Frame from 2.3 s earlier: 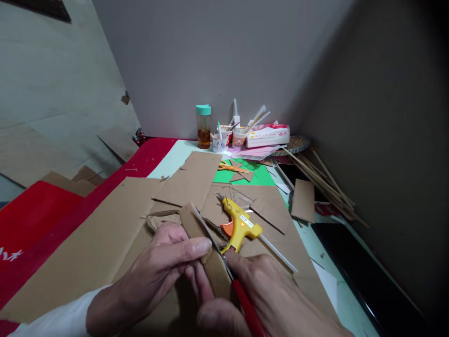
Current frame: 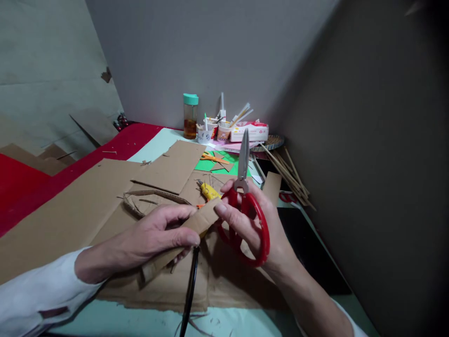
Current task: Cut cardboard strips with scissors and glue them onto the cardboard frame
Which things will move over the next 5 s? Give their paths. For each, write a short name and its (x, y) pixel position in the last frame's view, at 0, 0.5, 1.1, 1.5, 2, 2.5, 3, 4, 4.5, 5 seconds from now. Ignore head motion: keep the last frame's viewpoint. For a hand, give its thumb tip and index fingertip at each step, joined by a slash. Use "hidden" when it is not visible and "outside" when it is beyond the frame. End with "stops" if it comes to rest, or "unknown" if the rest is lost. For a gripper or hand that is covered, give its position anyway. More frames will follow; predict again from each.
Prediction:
red-handled scissors: (241, 192) (256, 185) (221, 208) (216, 210) (217, 222) (205, 239) (205, 239) (203, 239) (202, 238) (201, 234)
cardboard strip: (182, 239) (191, 191) (137, 239) (160, 191) (144, 167) (152, 167) (153, 167) (155, 170) (157, 174) (162, 178)
left hand: (204, 231)/(201, 239) (165, 174)/(151, 195) unknown
right hand: (215, 206)/(226, 193) (226, 197)/(237, 188) (203, 215)/(200, 226) (203, 209)/(201, 226) (181, 251)/(194, 231) (174, 267)/(185, 240) (179, 256)/(189, 248) (175, 260)/(183, 241) (182, 245)/(186, 249) (179, 242)/(179, 240)

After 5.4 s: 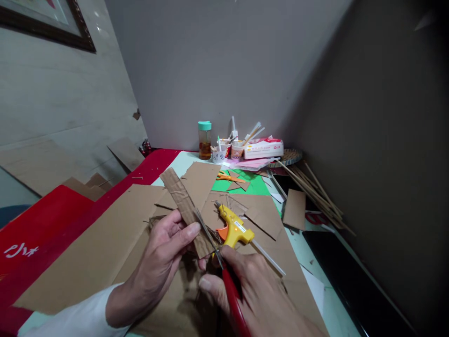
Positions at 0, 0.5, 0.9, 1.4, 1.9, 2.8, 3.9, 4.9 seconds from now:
red-handled scissors: (222, 262) (223, 265) (224, 268) (224, 269) (223, 272) (226, 269) (247, 220) (260, 210)
cardboard strip: (188, 212) (190, 214) (190, 218) (192, 220) (187, 224) (201, 240) (188, 276) (224, 250)
left hand: (205, 222)/(206, 216) (207, 226)/(209, 216) (208, 227)/(208, 220) (209, 229)/(210, 220) (197, 218)/(197, 215) (214, 237)/(212, 232) (199, 246)/(212, 248) (220, 274)/(219, 285)
right hand: (199, 277)/(203, 277) (200, 275)/(204, 277) (201, 272)/(216, 288) (202, 273)/(216, 286) (203, 280)/(224, 292) (204, 304)/(208, 276) (225, 210)/(233, 252) (238, 201)/(232, 213)

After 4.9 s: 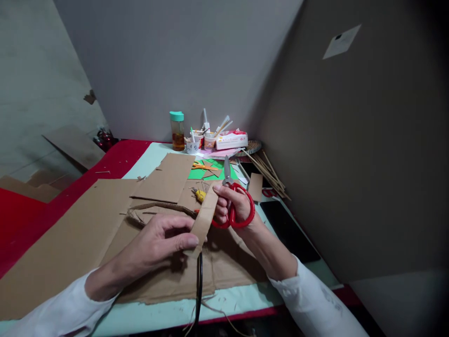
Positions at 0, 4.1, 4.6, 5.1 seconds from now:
red-handled scissors: (229, 188) hidden (207, 210) (221, 195)
cardboard strip: (203, 221) (146, 185) (154, 188) (176, 196)
left hand: (201, 236)/(201, 246) (164, 189)/(162, 186) (155, 182)/(158, 183) (163, 189)/(160, 185)

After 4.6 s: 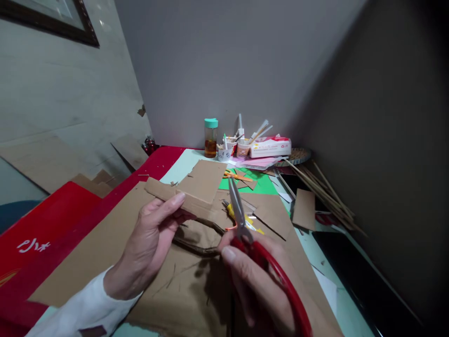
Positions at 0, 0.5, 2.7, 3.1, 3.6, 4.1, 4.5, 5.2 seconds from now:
red-handled scissors: (246, 239) (266, 221) (227, 268) (229, 264) (232, 262) (231, 259) stops
cardboard strip: (184, 200) (208, 213) (188, 205) (190, 205) (191, 205) (189, 209) stops
left hand: (186, 193)/(189, 195) (194, 203)/(191, 197) (193, 206)/(193, 206) (193, 208)/(196, 209) (192, 212)/(195, 213) (190, 211)/(195, 214) (191, 213)/(199, 218) (190, 213)/(199, 217)
right hand: (218, 238)/(221, 258) (244, 220)/(255, 245) (207, 285)/(224, 297) (235, 280)/(229, 285) (235, 271)/(230, 279) (239, 276)/(228, 277) (235, 267)/(227, 279) (242, 266)/(229, 273)

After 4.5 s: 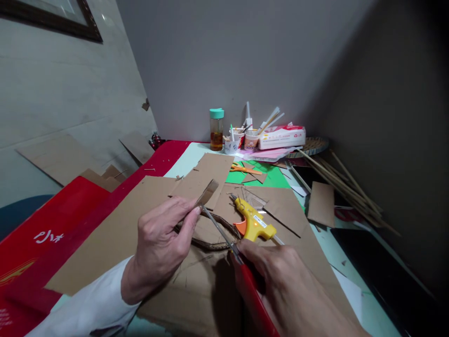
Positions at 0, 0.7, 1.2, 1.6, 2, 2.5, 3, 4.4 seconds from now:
cardboard strip: (197, 203) (197, 204) (188, 200) (188, 202) (189, 201) (190, 200) (192, 201) (190, 207)
left hand: (196, 207)/(205, 213) (196, 207)/(206, 212) (185, 207)/(196, 201) (184, 208)/(196, 205) (184, 209)/(197, 203) (186, 206)/(193, 202) (190, 208)/(199, 205) (189, 217)/(207, 205)
right hand: (245, 265)/(237, 277) (253, 264)/(238, 271) (225, 261)/(233, 271) (221, 265)/(233, 271) (221, 267)/(232, 268) (220, 259)/(232, 266) (216, 259)/(238, 283) (238, 267)/(246, 289)

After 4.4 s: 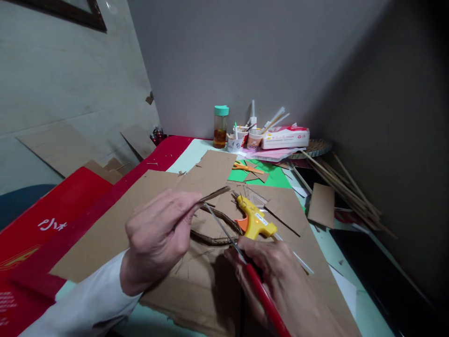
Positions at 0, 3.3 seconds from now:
red-handled scissors: (243, 259) (231, 270)
cardboard strip: (196, 201) (211, 196)
left hand: (194, 211)/(214, 199) (197, 202)/(201, 197)
right hand: (239, 261)/(247, 283) (220, 296)/(203, 296)

